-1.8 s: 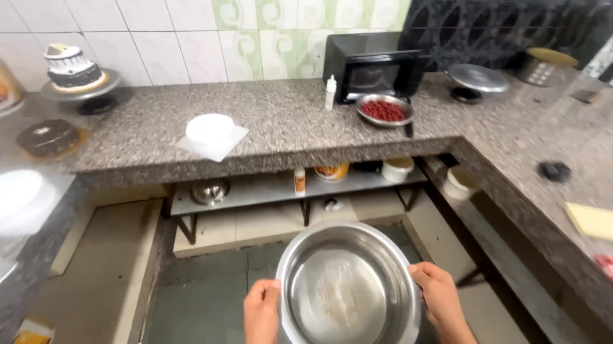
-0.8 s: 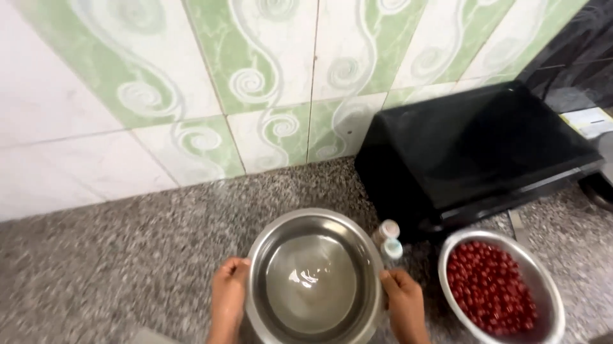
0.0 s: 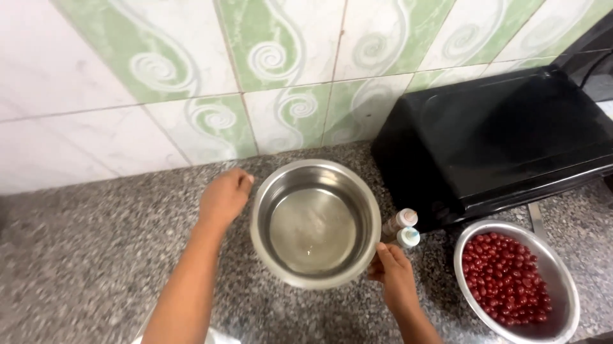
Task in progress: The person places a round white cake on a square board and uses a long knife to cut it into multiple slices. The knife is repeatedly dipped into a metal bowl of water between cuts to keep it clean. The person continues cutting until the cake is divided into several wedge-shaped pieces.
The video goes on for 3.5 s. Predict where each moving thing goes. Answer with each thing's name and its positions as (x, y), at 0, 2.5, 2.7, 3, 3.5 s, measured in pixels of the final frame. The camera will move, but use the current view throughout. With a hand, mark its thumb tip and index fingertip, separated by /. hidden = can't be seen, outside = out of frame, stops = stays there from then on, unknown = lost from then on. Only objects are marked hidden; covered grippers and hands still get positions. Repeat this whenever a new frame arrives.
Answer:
steel pot of water: (315, 225) hidden hidden hidden outside
left hand: (250, 178)/(245, 181) outside unknown

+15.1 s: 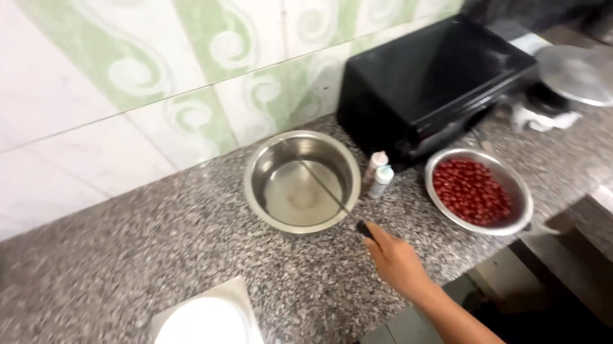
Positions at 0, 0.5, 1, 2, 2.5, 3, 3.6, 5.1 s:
long black-handled knife: (337, 202) (322, 203) (300, 237) (231, 332) outside outside outside outside
round white cake on square board: (204, 323) (204, 323) (204, 323) (204, 323) outside outside stops
right hand: (367, 242)/(367, 223) (359, 242)/(360, 223) (329, 269)/(327, 249) outside outside outside outside outside

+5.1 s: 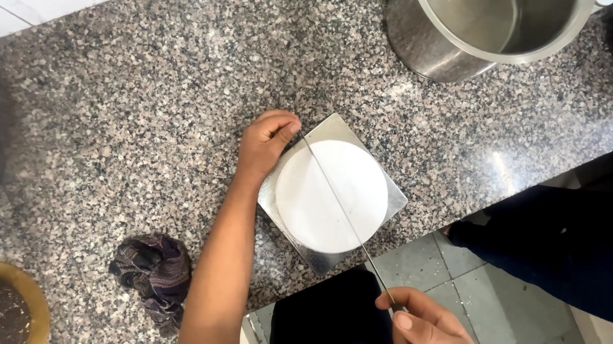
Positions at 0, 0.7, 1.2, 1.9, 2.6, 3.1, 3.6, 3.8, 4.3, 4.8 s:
long black-handled knife: (352, 229) (353, 235) (352, 238) (350, 239) (354, 242) (354, 244) (361, 262) (368, 270) (361, 264) (358, 260)
left hand: (298, 126)/(297, 121) (302, 136)/(300, 131) (302, 141)/(302, 135) (301, 141)/(303, 138) (301, 141)/(303, 139) (299, 138)/(301, 135) (241, 204)/(242, 201) (255, 239)/(254, 235) (267, 251)/(262, 246) (267, 251)/(262, 246)
right hand: (398, 313)/(384, 302) (398, 319)/(383, 309) (397, 318)/(383, 309) (393, 314)/(380, 309) (390, 306)/(376, 303) (386, 304)/(372, 298) (386, 303)/(366, 295) (386, 305)/(366, 295) (381, 298)/(363, 291) (377, 295)/(361, 287)

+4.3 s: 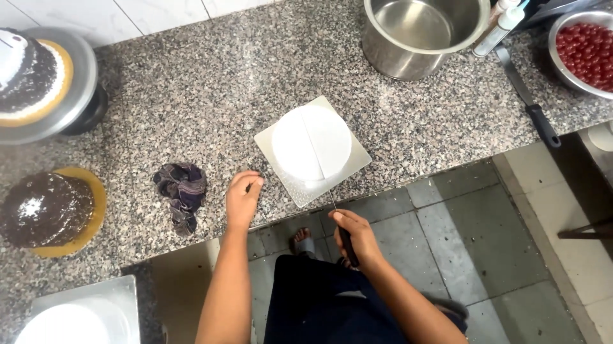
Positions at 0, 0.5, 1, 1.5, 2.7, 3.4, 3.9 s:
long black-handled knife: (328, 189) (327, 189) (327, 189) (325, 186) (322, 182) (336, 231) hidden
dark purple cloth: (181, 191) (181, 191) (181, 191) (181, 191) (181, 191) (181, 191) (174, 177)
left hand: (261, 181)/(258, 179) (261, 181)/(259, 179) (261, 181)/(259, 180) (261, 182)/(260, 180) (296, 196)/(269, 171) (294, 196)/(269, 170) (202, 180)/(180, 169)
right hand: (339, 213)/(329, 216) (338, 214)/(329, 216) (337, 216)/(328, 217) (335, 217)/(327, 217) (333, 216)/(326, 217) (358, 288)/(348, 284) unknown

